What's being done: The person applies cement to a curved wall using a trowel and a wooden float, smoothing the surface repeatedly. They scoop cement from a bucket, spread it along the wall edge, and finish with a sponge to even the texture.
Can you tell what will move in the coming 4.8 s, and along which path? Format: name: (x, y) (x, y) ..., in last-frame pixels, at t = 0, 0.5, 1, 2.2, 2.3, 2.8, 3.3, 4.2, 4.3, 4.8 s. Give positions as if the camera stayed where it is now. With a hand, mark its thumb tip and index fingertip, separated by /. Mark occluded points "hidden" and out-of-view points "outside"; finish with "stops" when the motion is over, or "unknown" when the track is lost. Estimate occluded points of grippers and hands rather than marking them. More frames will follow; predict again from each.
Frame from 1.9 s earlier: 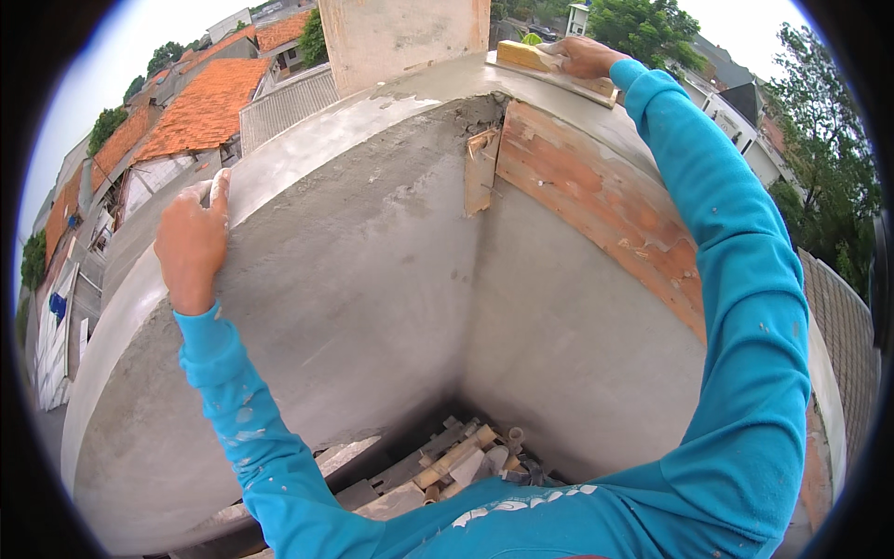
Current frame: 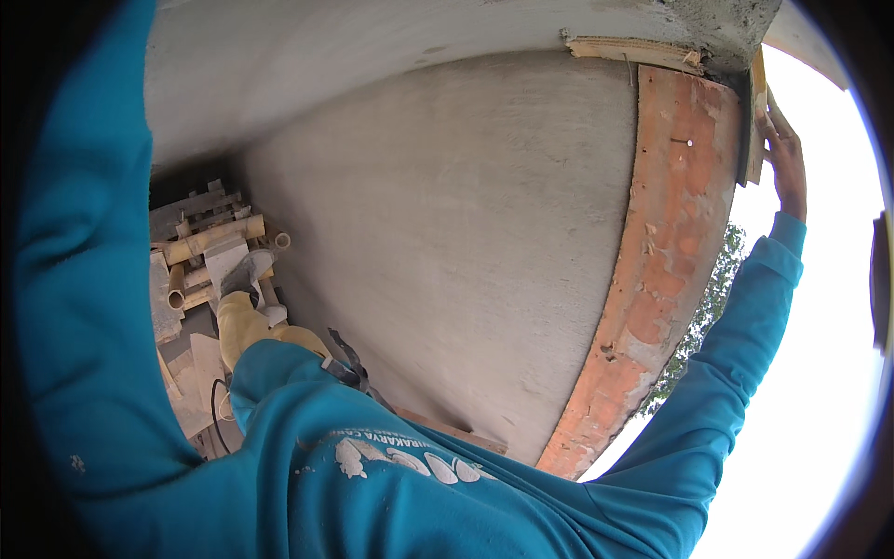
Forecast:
wooden plastering float: (754, 117) (715, 252) (723, 62) (733, 193) (746, 125) (711, 181) (707, 185) (711, 120) (710, 86) (716, 159)
right hand: (758, 110)/(762, 93) (722, 252)/(730, 236) (738, 80)/(742, 66) (738, 213)/(748, 195) (754, 142)/(760, 119) (717, 199)/(725, 175) (710, 201)/(725, 189) (718, 125)/(718, 123) (719, 94)/(718, 91) (723, 176)/(729, 160)

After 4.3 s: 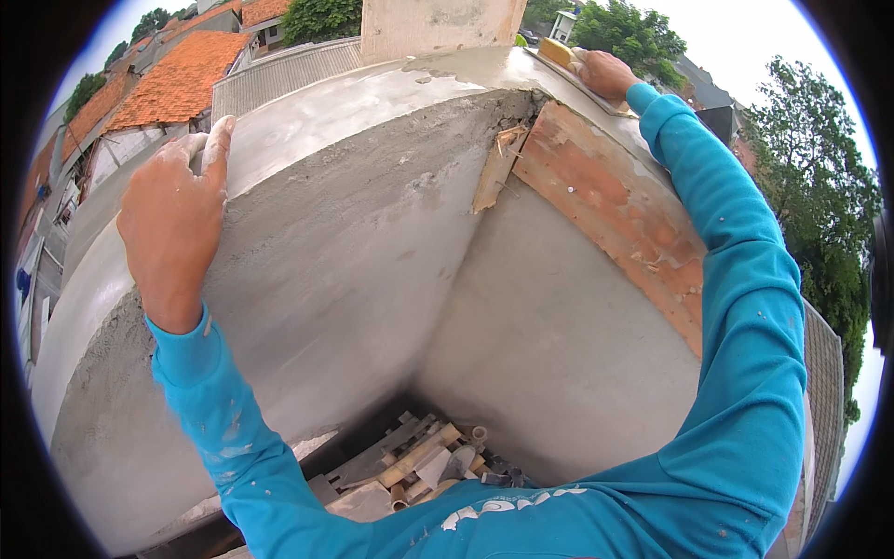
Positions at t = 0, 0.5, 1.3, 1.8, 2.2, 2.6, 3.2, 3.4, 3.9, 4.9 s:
wooden plastering float: (573, 73) (621, 133) (801, 437) (755, 549) (715, 552) (700, 507) (673, 507) (678, 505) (694, 515) (742, 536)
left hand: (227, 126)/(196, 142) (213, 128)/(189, 151) (194, 120)/(163, 151) (348, 131)/(311, 113) (382, 198)/(351, 163) (328, 289)/(308, 256) (393, 485)/(388, 479) (429, 507)/(423, 504) (430, 479)/(425, 474) (433, 434)/(425, 425)
right hand: (580, 69)/(581, 63) (637, 136)/(630, 114) (804, 447)/(823, 424) outside/(760, 553) outside/(721, 551) (712, 509)/(708, 504) (681, 507)/(688, 501) (685, 508)/(690, 501) (692, 510)/(696, 509) (726, 500)/(733, 499)

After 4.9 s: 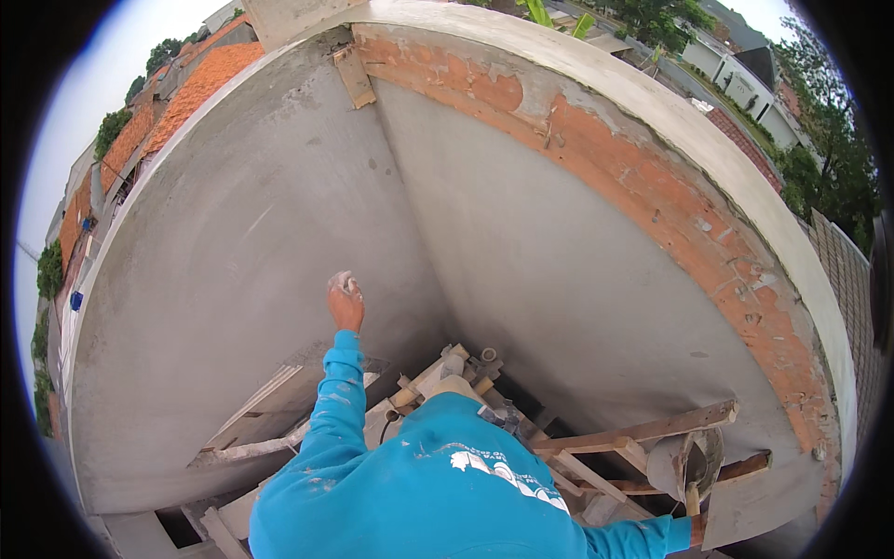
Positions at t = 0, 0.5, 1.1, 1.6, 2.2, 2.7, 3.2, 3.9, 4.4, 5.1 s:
wooden plastering float: (754, 503) (856, 191) outside (433, 4) (394, 3) outside outside outside (401, 5) (371, 12)
left hand: (351, 281)/(348, 275) (230, 112)/(223, 102) (245, 77)/(238, 80) stops

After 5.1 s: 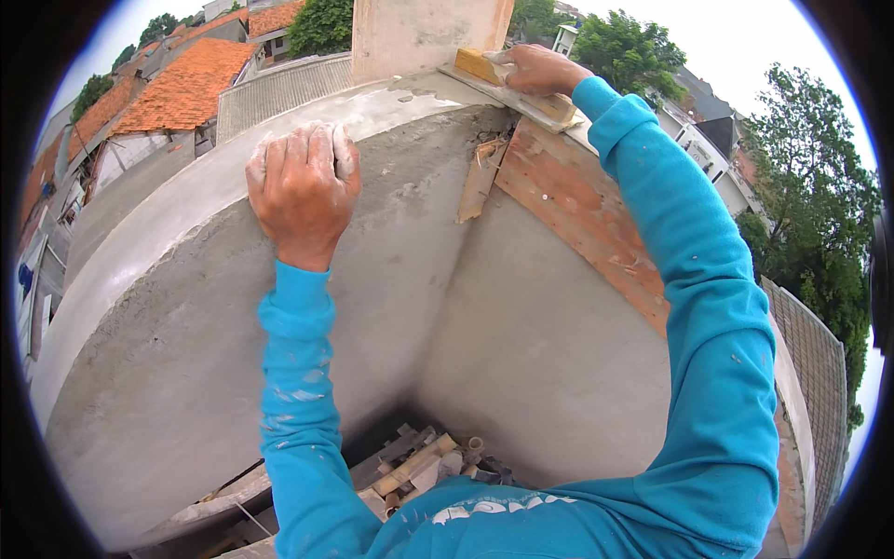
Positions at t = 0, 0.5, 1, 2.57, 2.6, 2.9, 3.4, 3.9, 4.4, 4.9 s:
wooden plastering float: (510, 87) (635, 123) (550, 83) (504, 65) (496, 64) (485, 65) (617, 148) (675, 154) (595, 115) (750, 285)
left hand: (332, 134)/(318, 129) (330, 135)/(313, 134) (328, 137)/(314, 133) (326, 140)/(312, 137) (327, 141)/(313, 137) (322, 139)/(307, 138) (321, 137)/(304, 135) (321, 135)/(308, 130) (319, 138)/(304, 132) (311, 131)/(298, 131)
right hand: (513, 80)/(501, 57) (638, 119)/(622, 94) (554, 80)/(524, 56) (527, 62)/(498, 48) (519, 61)/(491, 49) (498, 61)/(487, 59) (642, 140)/(610, 115) (693, 149)/(666, 123) (620, 113)/(588, 97) (765, 278)/(748, 248)

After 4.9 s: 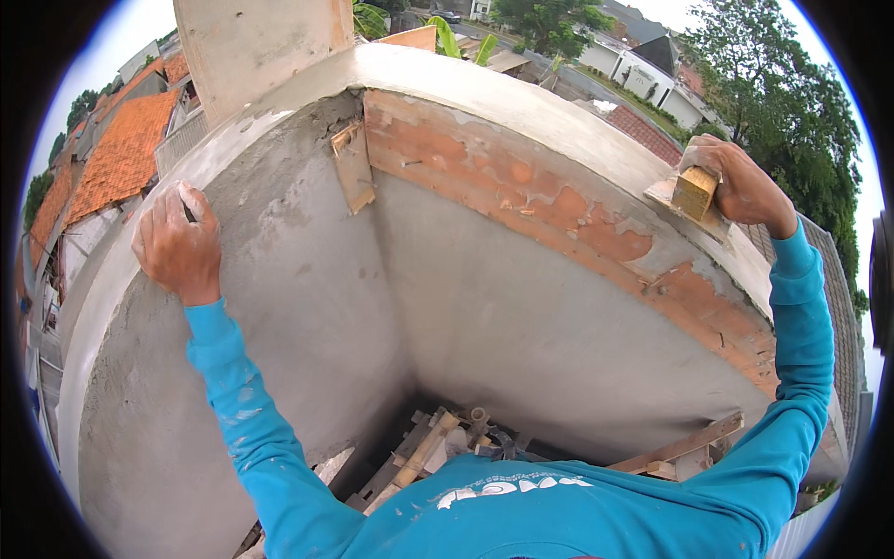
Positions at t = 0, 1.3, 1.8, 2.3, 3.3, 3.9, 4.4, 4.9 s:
wooden plastering float: (694, 196) (501, 94) (510, 103) (563, 121) (452, 67) (555, 123) (746, 274) (521, 90)
left hand: (184, 187)/(176, 189) (193, 183)/(178, 185) (472, 77)/(434, 56) (591, 135)/(537, 110) (465, 70)/(429, 57) (574, 131)/(532, 110) (749, 281)/(736, 252) (540, 99)/(501, 76)
right hand: (712, 184)/(680, 154) (530, 83)/(487, 67) (772, 270)/(768, 208) (593, 466)/(593, 439) (599, 442)/(604, 418) (597, 423)/(601, 398) (598, 427)/(599, 403) (603, 439)/(605, 416)

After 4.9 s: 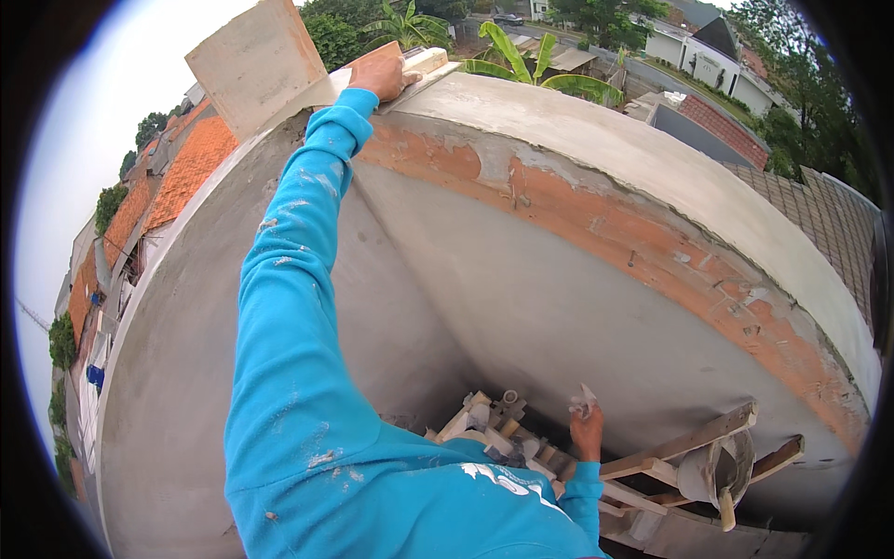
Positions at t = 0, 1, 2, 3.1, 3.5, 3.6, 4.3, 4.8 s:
wooden plastering float: (412, 75) (406, 84) (410, 73) (372, 83) (512, 108) (575, 123) (716, 376) (562, 404)
left hand: (424, 76)/(399, 71) (414, 88)/(395, 76) (416, 75)/(398, 62) (380, 82)/(360, 81) (522, 106)/(490, 97) (586, 127)/(551, 114) (712, 387)/(713, 352) (545, 408)/(561, 409)
right hand: (579, 412)/(584, 387) (559, 406)/(559, 385) (551, 393)/(550, 375) (551, 393)/(549, 375) (551, 389)/(548, 371) (555, 389)/(552, 372) (614, 446)/(623, 426) (607, 418)/(586, 385)

